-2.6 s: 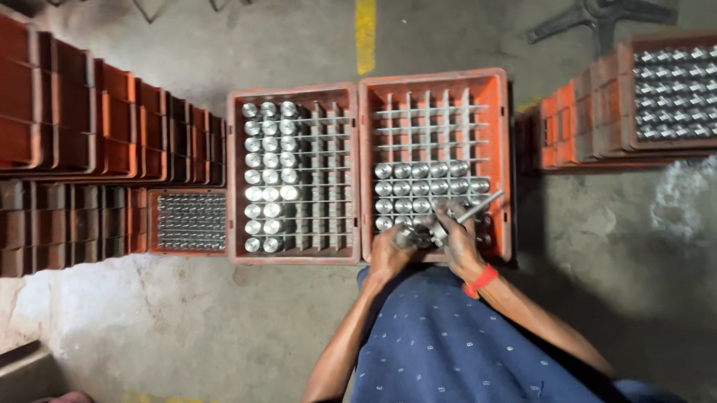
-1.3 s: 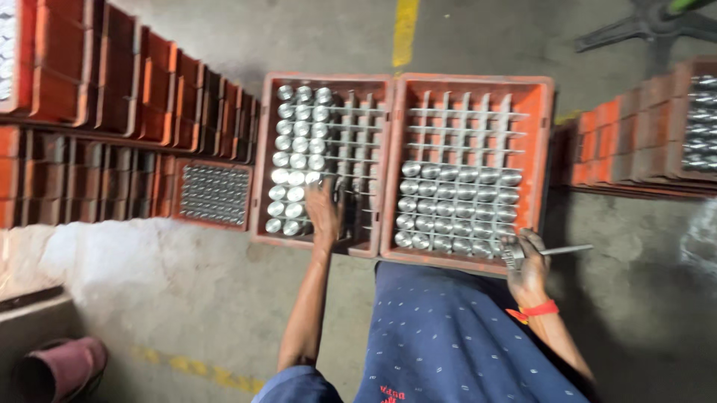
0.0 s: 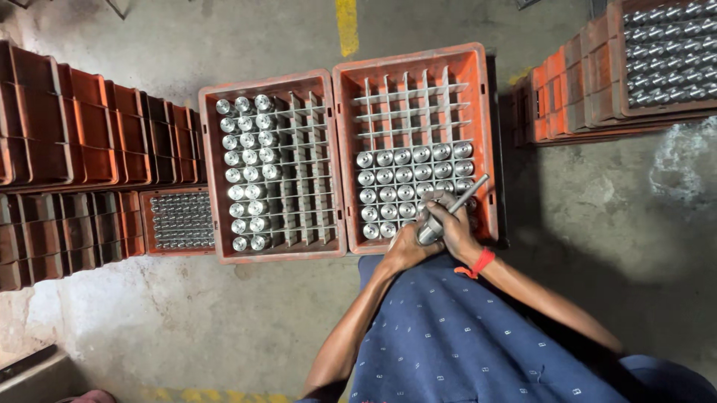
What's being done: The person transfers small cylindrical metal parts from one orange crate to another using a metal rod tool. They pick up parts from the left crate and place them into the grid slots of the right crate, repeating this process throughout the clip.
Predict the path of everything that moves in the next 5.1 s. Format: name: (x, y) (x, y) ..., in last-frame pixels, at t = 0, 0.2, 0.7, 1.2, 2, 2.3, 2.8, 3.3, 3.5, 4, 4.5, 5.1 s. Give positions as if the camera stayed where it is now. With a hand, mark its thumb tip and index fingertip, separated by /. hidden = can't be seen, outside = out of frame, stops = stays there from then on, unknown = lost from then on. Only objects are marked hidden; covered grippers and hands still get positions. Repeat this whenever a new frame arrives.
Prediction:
metal rod tool: (459, 203) (493, 191) (494, 202) (474, 209) (438, 204) (469, 188) (489, 199) (480, 211) (479, 216) (448, 191) (463, 197) (503, 191)
shiny metal cylinder: (430, 232) (415, 217) (363, 141) stops
shiny metal cylinder: (270, 171) (270, 171) (270, 171) (249, 174) (407, 230) (412, 222) (382, 140) stops
shiny metal cylinder: (268, 154) (268, 154) (268, 154) (268, 154) (268, 154) (268, 154) (268, 154) (270, 153) (254, 168) (411, 227) (434, 225) (402, 136)
left hand: (442, 248)/(436, 230) (431, 227)/(416, 203) (345, 163)/(351, 145) (284, 171)/(263, 161) (426, 239)/(415, 221) (430, 234)/(413, 212) (365, 158)/(372, 140) (288, 150)/(264, 141) (273, 173)/(255, 166) (424, 236)/(414, 218) (446, 241)/(443, 225) (386, 153)/(395, 132)
right hand: (428, 205)/(425, 199) (468, 184)/(469, 175) (467, 195)/(466, 187) (449, 204)/(449, 199) (411, 201)/(408, 197) (444, 183)/(441, 174) (462, 190)/(463, 184) (454, 204)/(452, 199) (454, 208)/(451, 202) (422, 194)/(420, 185) (434, 198)/(433, 194) (474, 178)/(476, 171)

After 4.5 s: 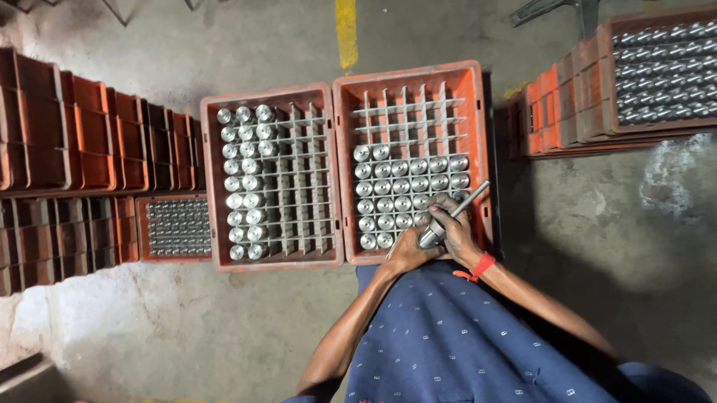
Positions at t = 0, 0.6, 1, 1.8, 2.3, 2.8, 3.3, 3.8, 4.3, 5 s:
metal rod tool: (459, 209) (498, 204) (487, 221) (447, 201) (478, 199) (497, 212) (488, 230) (458, 213) (451, 210) (516, 200)
shiny metal cylinder: (430, 236) (400, 148) stops
shiny metal cylinder: (267, 148) (267, 148) (269, 147) (403, 231) (422, 225) (419, 147) stops
shiny metal cylinder: (264, 131) (264, 131) (264, 131) (264, 131) (264, 131) (264, 131) (268, 128) (354, 187) (424, 238) (437, 147)
left hand: (442, 252)/(440, 236) (384, 164)/(393, 144) (283, 147)/(258, 134) (416, 238)/(405, 222) (435, 235)/(422, 214) (396, 161)/(407, 141) (275, 133)/(259, 109) (376, 187)/(367, 195) (434, 253)/(429, 237) (424, 159)/(443, 136)
right hand: (431, 209)/(429, 206) (470, 190)/(472, 184) (463, 212)/(462, 205) (420, 201)/(418, 194) (452, 191)/(452, 186) (472, 199)/(471, 192) (465, 218)/(463, 212) (432, 208)/(429, 203) (421, 211)/(418, 207) (491, 185)/(492, 178)

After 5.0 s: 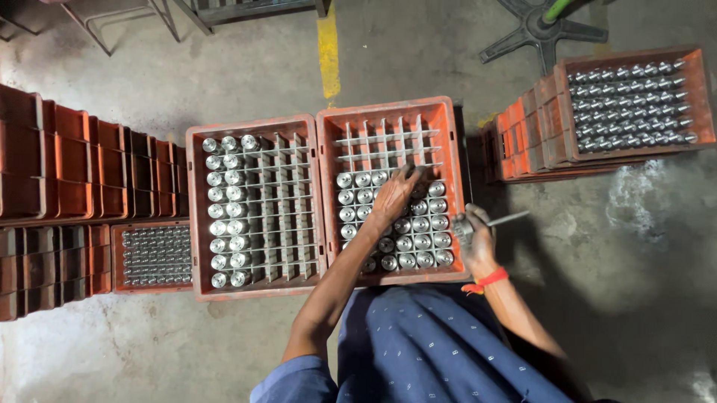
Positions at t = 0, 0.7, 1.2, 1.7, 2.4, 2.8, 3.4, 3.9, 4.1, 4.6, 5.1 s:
metal rod tool: (491, 224) (473, 259) (438, 231) (436, 228) (520, 214) (494, 231) (451, 232) (412, 242) (418, 224) (440, 219) (465, 229)
shiny metal cylinder: (249, 142) (252, 143) (346, 212) (409, 259) (422, 208) (434, 171) stops
shiny metal cylinder: (239, 278) (239, 278) (239, 278) (239, 278) (239, 278) (239, 278) (239, 276) (319, 247) (377, 255) (398, 252) (342, 163)
left hand: (404, 185)/(421, 164) (269, 133)/(240, 120) (367, 215)/(356, 209) (420, 272)/(417, 257) (434, 219)/(423, 198) (410, 194)/(410, 179) (252, 269)/(233, 269) (339, 245)/(331, 249) (385, 263)/(371, 244) (413, 264)/(399, 249) (338, 170)/(344, 153)
right hand: (467, 210)/(468, 203) (451, 248)/(449, 242) (415, 227)/(414, 222) (411, 231)/(407, 225) (494, 196)/(496, 190) (470, 217)/(470, 210) (427, 228)/(426, 224) (394, 236)/(392, 231) (391, 223)/(389, 217) (416, 220)/(414, 211) (441, 218)/(443, 211)

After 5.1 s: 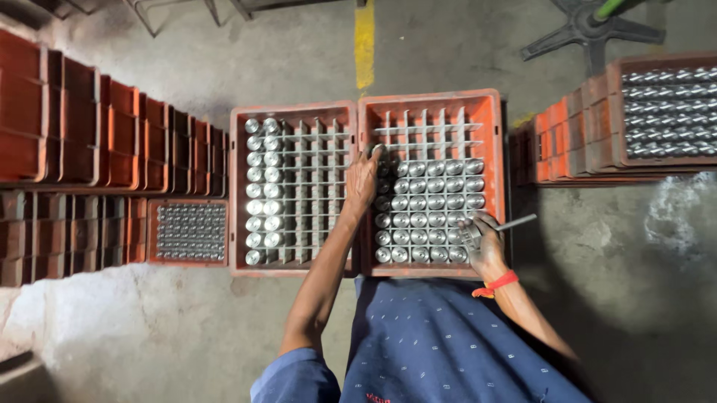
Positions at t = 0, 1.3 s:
metal rod tool: (499, 228) (446, 228)
shiny metal cylinder: (254, 256) (384, 246)
left hand: (374, 159)/(381, 143) (394, 252)/(385, 236)
right hand: (474, 215)/(477, 209) (425, 225)/(423, 220)

